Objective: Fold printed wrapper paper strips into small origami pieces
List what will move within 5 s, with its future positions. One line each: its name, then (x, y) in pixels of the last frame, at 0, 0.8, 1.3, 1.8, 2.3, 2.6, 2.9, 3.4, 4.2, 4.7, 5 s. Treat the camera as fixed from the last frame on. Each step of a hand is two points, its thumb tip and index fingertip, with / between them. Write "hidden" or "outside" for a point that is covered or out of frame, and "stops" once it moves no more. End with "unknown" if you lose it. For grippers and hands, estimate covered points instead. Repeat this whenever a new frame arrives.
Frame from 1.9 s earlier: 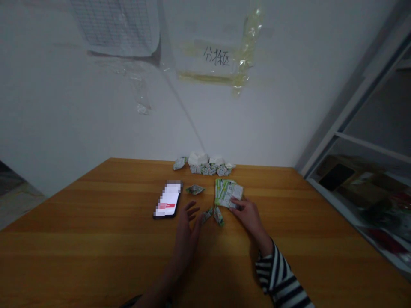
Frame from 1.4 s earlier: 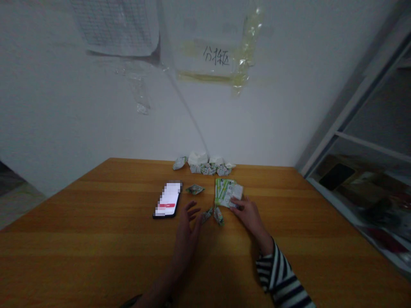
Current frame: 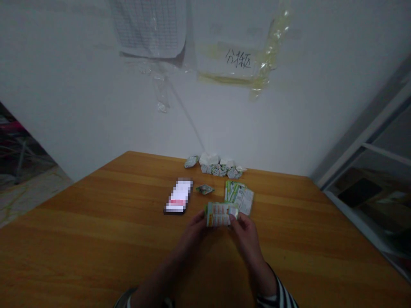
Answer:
green and white printed wrapper paper: (222, 215) (220, 216) (224, 234) (221, 233) (218, 229) (220, 226) (220, 228) (221, 216) (219, 217) stops
left hand: (213, 216)/(217, 209) (214, 213)/(218, 210) (218, 224)/(223, 221) (216, 217)/(214, 221) (217, 219)/(218, 222) (216, 219)/(216, 224) (216, 217)/(218, 219) (212, 216)/(213, 207) (214, 215)/(209, 223) (212, 214)/(205, 212) (212, 215)/(208, 211)
right hand: (231, 217)/(229, 221) (229, 218)/(230, 226) (228, 222)/(229, 214) (225, 223)/(226, 236) (225, 222)/(220, 231) (227, 220)/(221, 227) (226, 221)/(220, 215) (227, 225)/(222, 221) (224, 224)/(227, 232) (222, 224)/(224, 231) (222, 222)/(221, 229)

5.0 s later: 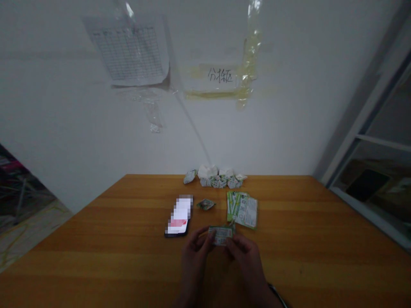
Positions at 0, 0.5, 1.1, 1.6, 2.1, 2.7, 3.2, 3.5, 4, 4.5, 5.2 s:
green and white printed wrapper paper: (220, 236) (222, 237) (233, 264) (231, 258) (230, 253) (227, 256) (219, 254) (221, 260) (222, 265) (226, 258) (226, 255)
left hand: (214, 234)/(210, 229) (214, 233)/(215, 232) (230, 248)/(225, 246) (226, 243)/(225, 241) (228, 243)/(228, 251) (224, 248)/(225, 257) (218, 237)/(217, 248) (222, 242)/(220, 253) (222, 245)/(221, 257) (225, 247)/(227, 246) (224, 243)/(228, 245)
right hand: (227, 240)/(226, 249) (227, 240)/(226, 248) (234, 245)/(235, 256) (236, 243)/(236, 256) (237, 241)/(235, 253) (228, 239)/(226, 229) (225, 270)/(219, 244) (225, 266)/(222, 255) (225, 259)/(224, 259) (228, 248)/(229, 252) (229, 242)/(231, 254)

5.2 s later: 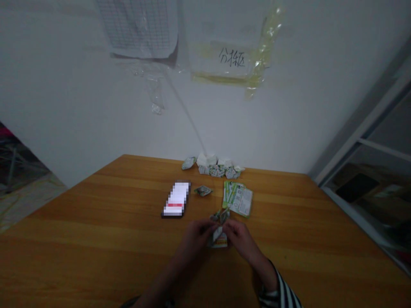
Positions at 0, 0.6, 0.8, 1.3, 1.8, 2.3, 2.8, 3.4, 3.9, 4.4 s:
green and white printed wrapper paper: (219, 237) (219, 239) (219, 239) (219, 242) (220, 244) (221, 248) (220, 230) (218, 223) (218, 222) (221, 218)
left hand: (218, 227)/(221, 228) (221, 230)/(221, 231) (221, 230)/(221, 231) (220, 235)/(222, 236) (221, 241)/(220, 244) (223, 244)/(219, 245) (219, 229)/(216, 232) (214, 221)/(214, 224) (215, 225)/(217, 224) (216, 223)/(218, 225)
right hand: (222, 226)/(223, 236) (221, 225)/(224, 238) (221, 226)/(221, 239) (220, 229)/(226, 244) (221, 228)/(224, 241) (219, 228)/(225, 241) (218, 229)/(219, 223) (221, 226)/(221, 230) (226, 228)/(221, 227) (222, 225)/(222, 223)

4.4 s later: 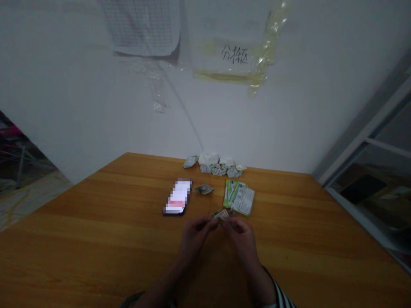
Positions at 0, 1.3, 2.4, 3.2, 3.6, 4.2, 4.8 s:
green and white printed wrapper paper: (222, 217) (226, 221) (218, 230) (219, 228) (220, 231) (218, 230) (220, 223)
left hand: (217, 222)/(218, 224) (221, 221)/(222, 230) (215, 220)/(222, 222) (219, 224)/(219, 229) (215, 216)/(220, 234) (216, 224)/(217, 231) (216, 226)/(217, 228)
right hand: (223, 224)/(223, 222) (224, 222)/(229, 214) (225, 227)/(217, 223) (225, 222)/(224, 228) (225, 223)/(226, 230) (223, 224)/(223, 231) (224, 225)/(221, 222)

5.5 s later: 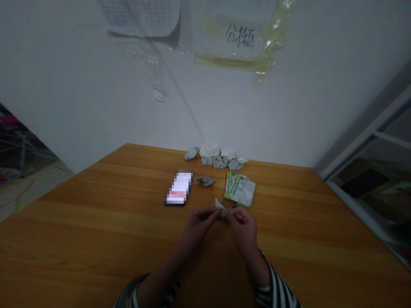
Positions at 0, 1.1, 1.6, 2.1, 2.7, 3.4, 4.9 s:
left hand: (221, 212)/(223, 214) (218, 214)/(218, 201) (217, 214)/(216, 200) unknown
right hand: (226, 212)/(228, 215) (220, 216)/(217, 209) (220, 218)/(215, 210) (217, 221)/(215, 211) (225, 215)/(222, 210) (227, 218)/(224, 207) (225, 217)/(224, 216)

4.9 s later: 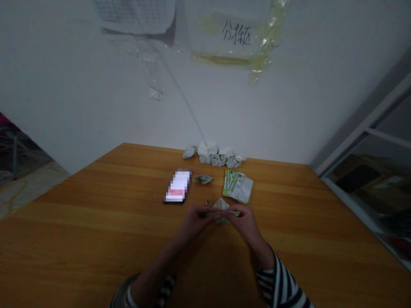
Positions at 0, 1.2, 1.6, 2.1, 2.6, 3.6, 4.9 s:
left hand: (219, 216)/(222, 212) (219, 211)/(218, 217) (213, 203)/(217, 212) (214, 208)/(216, 201) (210, 203)/(214, 198) (214, 218)/(220, 206) (219, 216)/(224, 218)
right hand: (223, 213)/(223, 213) (223, 212)/(223, 197) (229, 206)/(228, 196) (222, 214)/(221, 206) (227, 209)/(226, 201) (224, 210)/(222, 206) (222, 213)/(227, 218)

